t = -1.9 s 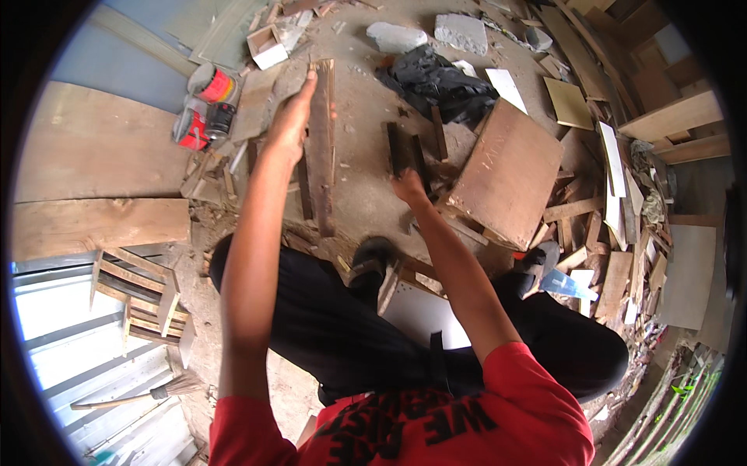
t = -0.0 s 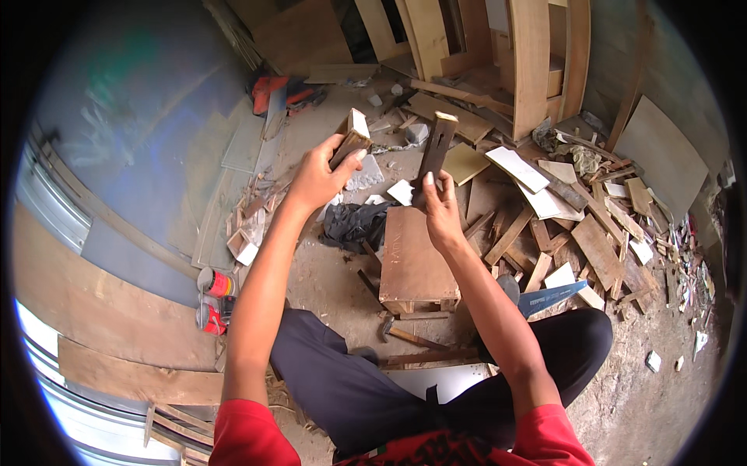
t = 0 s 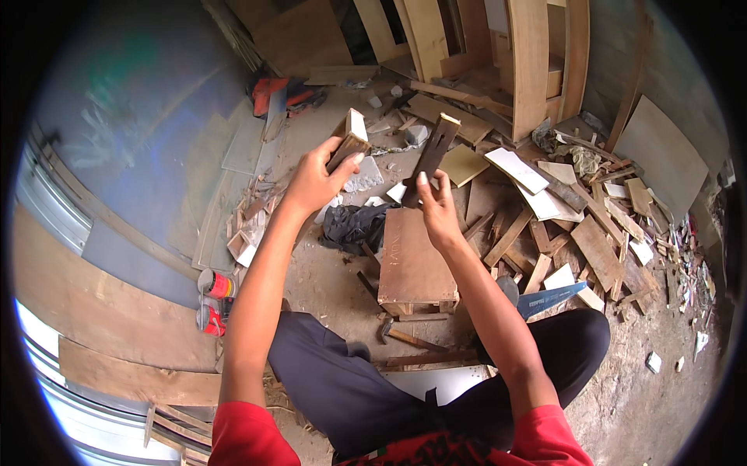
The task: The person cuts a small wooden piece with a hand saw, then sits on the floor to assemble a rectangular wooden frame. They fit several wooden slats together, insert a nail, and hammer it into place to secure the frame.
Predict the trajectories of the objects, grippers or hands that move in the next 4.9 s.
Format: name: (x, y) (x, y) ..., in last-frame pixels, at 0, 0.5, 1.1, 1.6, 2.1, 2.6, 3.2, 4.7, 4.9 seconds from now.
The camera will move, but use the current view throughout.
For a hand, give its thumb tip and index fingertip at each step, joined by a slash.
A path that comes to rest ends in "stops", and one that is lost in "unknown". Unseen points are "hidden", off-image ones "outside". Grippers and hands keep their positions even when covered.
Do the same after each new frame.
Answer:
wooden frame with two crossbars: (353, 137) (365, 180) (380, 205) (380, 207) (382, 213) (387, 215) (384, 217) (361, 222) (359, 225)
short dark wooden slat: (431, 160) (417, 218) (417, 242) (411, 241) (406, 256) (407, 259) (425, 253) hidden hidden
left hand: (359, 159)/(356, 155) (375, 198)/(369, 185) (402, 228)/(397, 216) (404, 235)/(399, 221) (394, 248)/(393, 232) (397, 251)/(395, 234) (409, 249)/(404, 232) (415, 261)/(408, 251) (415, 262)/(406, 252)
right hand: (420, 178)/(420, 174) (408, 224)/(414, 211) (410, 245)/(421, 234) (406, 247)/(414, 231) (396, 261)/(402, 238) (397, 263)/(403, 242) (437, 228)/(429, 224) (413, 206)/(417, 222) (410, 209)/(417, 225)

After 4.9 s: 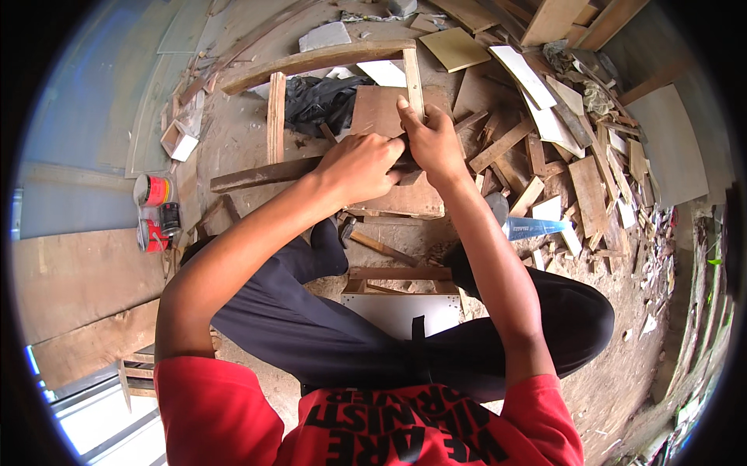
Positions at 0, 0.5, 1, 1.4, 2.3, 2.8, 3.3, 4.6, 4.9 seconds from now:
wooden frame with two crossbars: (321, 115) (328, 112) (330, 109) (355, 123) (326, 125) (330, 126) (342, 115) (388, 120) (385, 119)
short dark wooden slat: hidden hidden hidden (402, 173) (392, 157) (398, 166) (402, 163) (409, 158) (411, 156)
left hand: (399, 175)/(387, 158) (282, 121)/(275, 106) (280, 124)/(280, 127) (325, 136)/(321, 134) (305, 140)/(303, 135) (309, 125)/(306, 118) (295, 128)/(294, 126) (338, 108)/(333, 107) (333, 111)/(331, 108)
right hand: (400, 101)/(405, 121) (412, 101)/(415, 123) (439, 107)/(436, 125) (451, 116)/(449, 120) (419, 125)/(420, 134) (417, 135)/(416, 141) (436, 133)/(433, 136) (482, 118)/(472, 132) (481, 116)/(473, 131)

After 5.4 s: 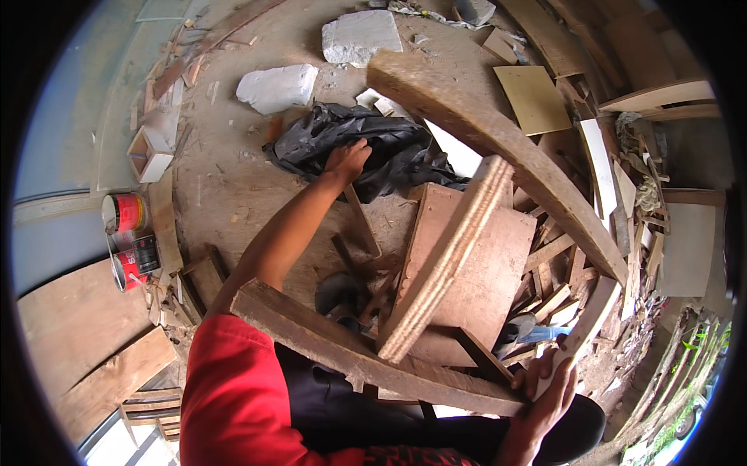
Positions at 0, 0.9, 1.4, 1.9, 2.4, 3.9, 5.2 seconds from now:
wooden frame with two crossbars: (448, 254) (428, 253) (457, 275) (446, 309) (450, 337) (478, 347) (472, 346)
short dark wooden slat: (483, 356) (486, 366) (488, 371) (487, 379) (488, 385) hidden hidden
metal nail: hidden (212, 149) (547, 432) (533, 399) (517, 403) (494, 401) (513, 405)
left hand: (358, 155)/(364, 154) (211, 141)/(231, 129) (557, 445)/(562, 413) (540, 403)/(542, 388) (507, 409)/(517, 400) (488, 398)/(498, 405) (506, 409)/(516, 402)
right hand: (573, 358)/(559, 339) (565, 335)/(539, 327) (563, 319)/(530, 316) (553, 338)/(523, 325) (546, 341)/(517, 341) (557, 349)/(528, 344) (553, 353)/(528, 339)

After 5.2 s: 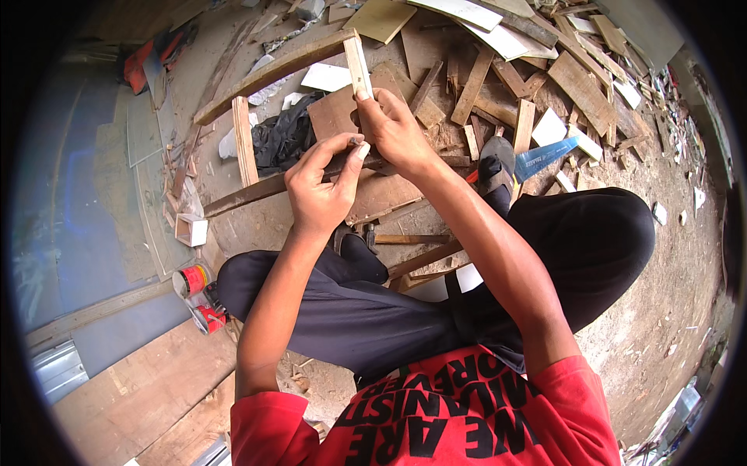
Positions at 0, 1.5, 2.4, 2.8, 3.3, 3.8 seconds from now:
wooden frame with two crossbars: (286, 128) (291, 137) (300, 142) (320, 139) (334, 146) (335, 146)
metal nail: (360, 142) (374, 139) hidden hidden hidden (282, 168)
left hand: (359, 150)/(356, 137) (376, 148)/(371, 144) (319, 133)/(316, 136) (363, 138)/(356, 133) (365, 148)/(360, 145) (287, 163)/(281, 159)
right hand: (359, 93)/(357, 109) (360, 95)/(359, 116) (404, 104)/(365, 131) (478, 82)/(468, 109) (442, 111)/(454, 125) (403, 100)/(411, 107)

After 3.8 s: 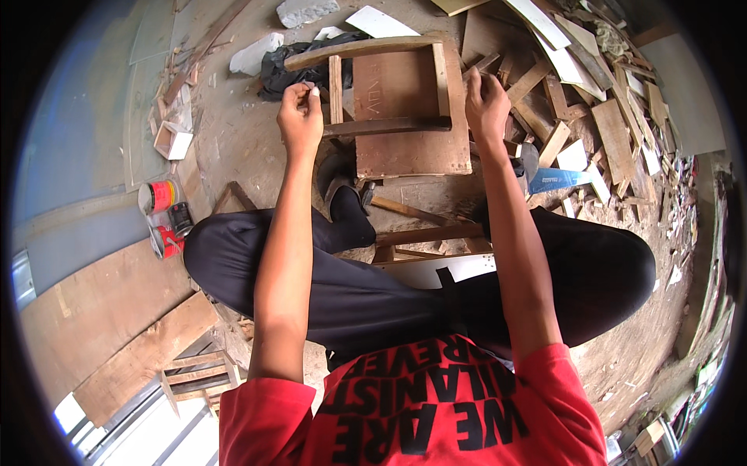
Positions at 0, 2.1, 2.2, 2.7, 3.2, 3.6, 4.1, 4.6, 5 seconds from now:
metal nail: (310, 92) (353, 95) (377, 98) (435, 115) (441, 116) (443, 116) (446, 122) hidden hidden
claw hammer with wooden handle: (402, 209) (432, 206) (462, 178) (522, 124) (509, 122) (500, 125) (489, 131) (491, 132) (494, 137)
left hand: (318, 87)/(312, 82) (355, 100)/(354, 98) (383, 107)/(379, 104) (436, 117)/(435, 110) (435, 120)/(436, 111) (437, 121)/(438, 112) (439, 126)/(440, 116) stops
right hand: (470, 73)/(470, 83) (450, 224)/(462, 213) (493, 203)/(502, 191) (524, 157)/(531, 168) (517, 157)/(526, 164) (511, 165)/(519, 163) (504, 173)/(512, 160) stops

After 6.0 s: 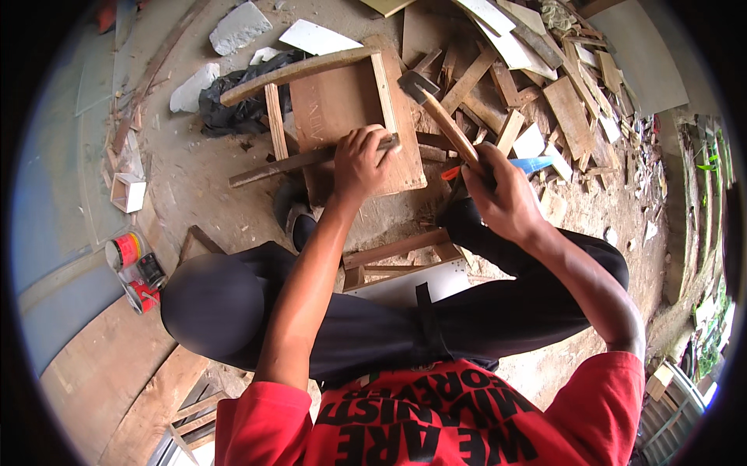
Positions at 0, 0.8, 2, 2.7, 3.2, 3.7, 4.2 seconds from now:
claw hammer with wooden handle: (448, 127) (424, 175) (421, 176) (450, 166) (428, 170) (423, 181) (419, 179)
right hand: (467, 176)/(474, 151) (432, 221)/(422, 235) (429, 219)/(424, 235) (441, 228)/(430, 232) (433, 216)/(426, 232) stops

